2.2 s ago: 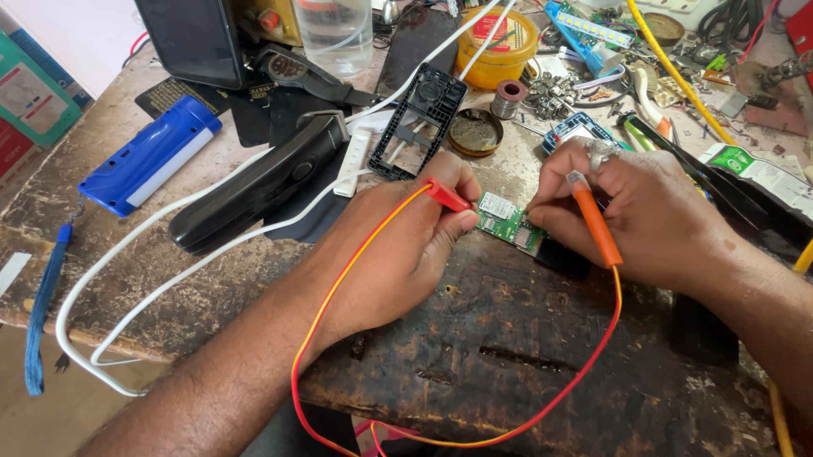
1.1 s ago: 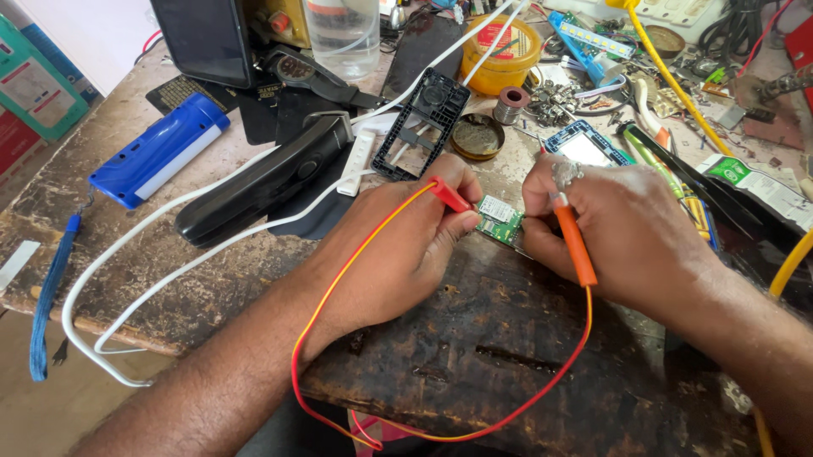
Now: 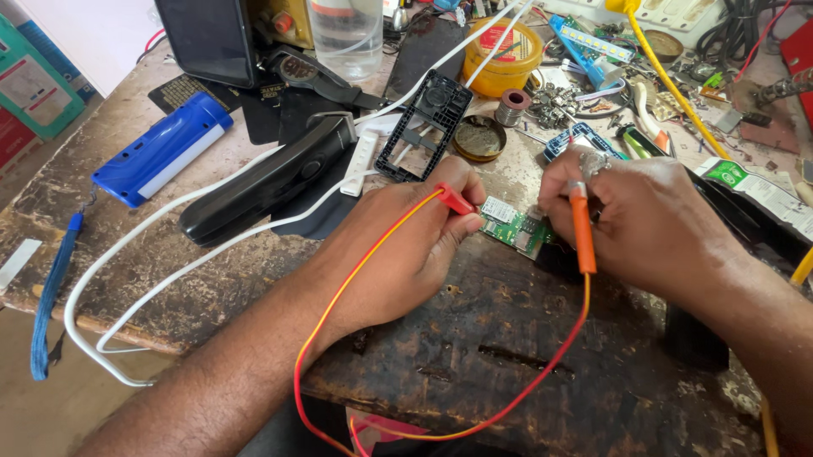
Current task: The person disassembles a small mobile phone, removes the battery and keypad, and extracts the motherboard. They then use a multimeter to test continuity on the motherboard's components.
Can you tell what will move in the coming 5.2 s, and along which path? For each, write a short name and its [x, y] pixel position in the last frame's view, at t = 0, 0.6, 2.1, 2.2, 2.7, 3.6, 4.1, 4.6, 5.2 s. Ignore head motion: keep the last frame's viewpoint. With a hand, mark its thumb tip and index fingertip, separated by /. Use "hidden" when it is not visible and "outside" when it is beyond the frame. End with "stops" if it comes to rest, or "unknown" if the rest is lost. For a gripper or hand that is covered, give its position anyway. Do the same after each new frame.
red test probe: [456, 199] [446, 202] [432, 191] [434, 191] stops
orange pen-shaped test probe: [582, 227] [686, 188] [646, 234] [647, 228] [638, 225] [641, 222] stops
right hand: [542, 210]/[563, 209] [603, 187]/[582, 175] [573, 244]/[571, 237] [574, 244]/[574, 239] [568, 241]/[587, 252] [572, 240]/[580, 246] [575, 241]/[576, 245] [576, 242]/[582, 250] [576, 244]/[584, 255]

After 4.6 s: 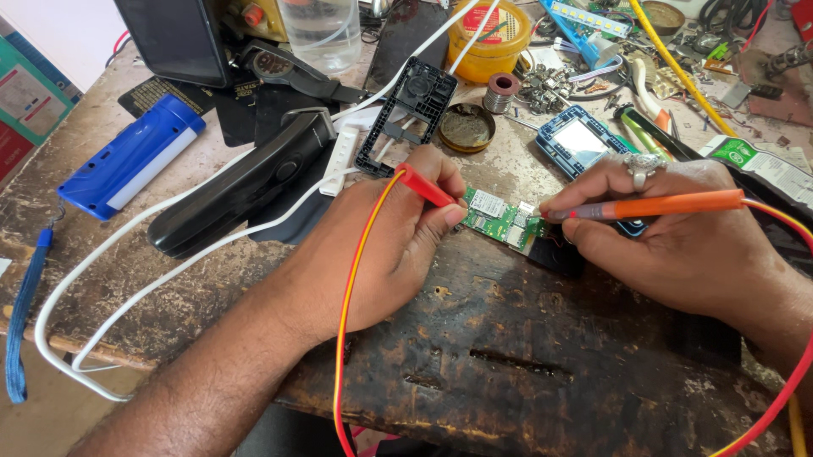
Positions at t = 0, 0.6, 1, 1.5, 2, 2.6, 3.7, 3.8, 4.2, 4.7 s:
orange pen-shaped test probe: [647, 206] [647, 208] [644, 208] [644, 208] [645, 207] [640, 209] [656, 248] [656, 239] [650, 239] [647, 237]
right hand: [575, 231]/[582, 239] [575, 233]/[584, 244] [571, 232]/[577, 239] [573, 234]/[579, 240] [570, 233]/[573, 234] [570, 235]/[574, 238] [578, 262]/[569, 240] stops

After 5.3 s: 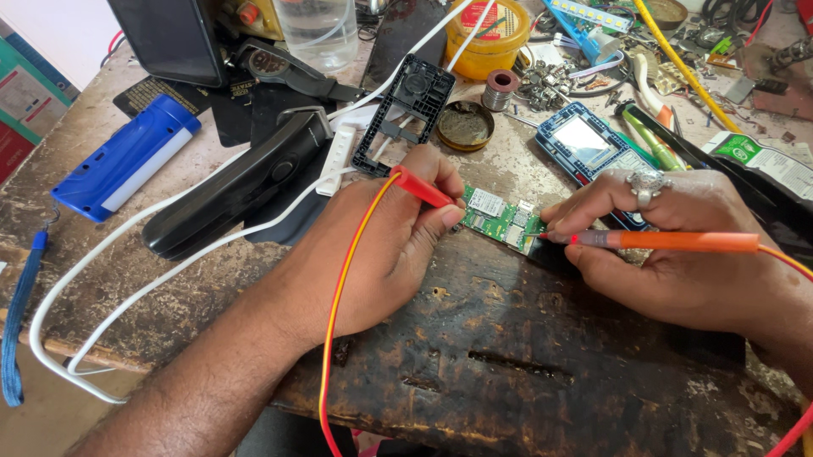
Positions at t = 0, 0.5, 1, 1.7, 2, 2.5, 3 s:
orange pen-shaped test probe: [650, 240] [651, 239] [653, 239] [651, 236] [657, 202] [629, 200] [630, 201]
right hand: [575, 258]/[568, 239] [576, 256]/[570, 241] [576, 259]/[569, 246] [572, 250]/[564, 229] [572, 225]/[556, 205] [567, 232]/[550, 219] [566, 232]/[549, 220]

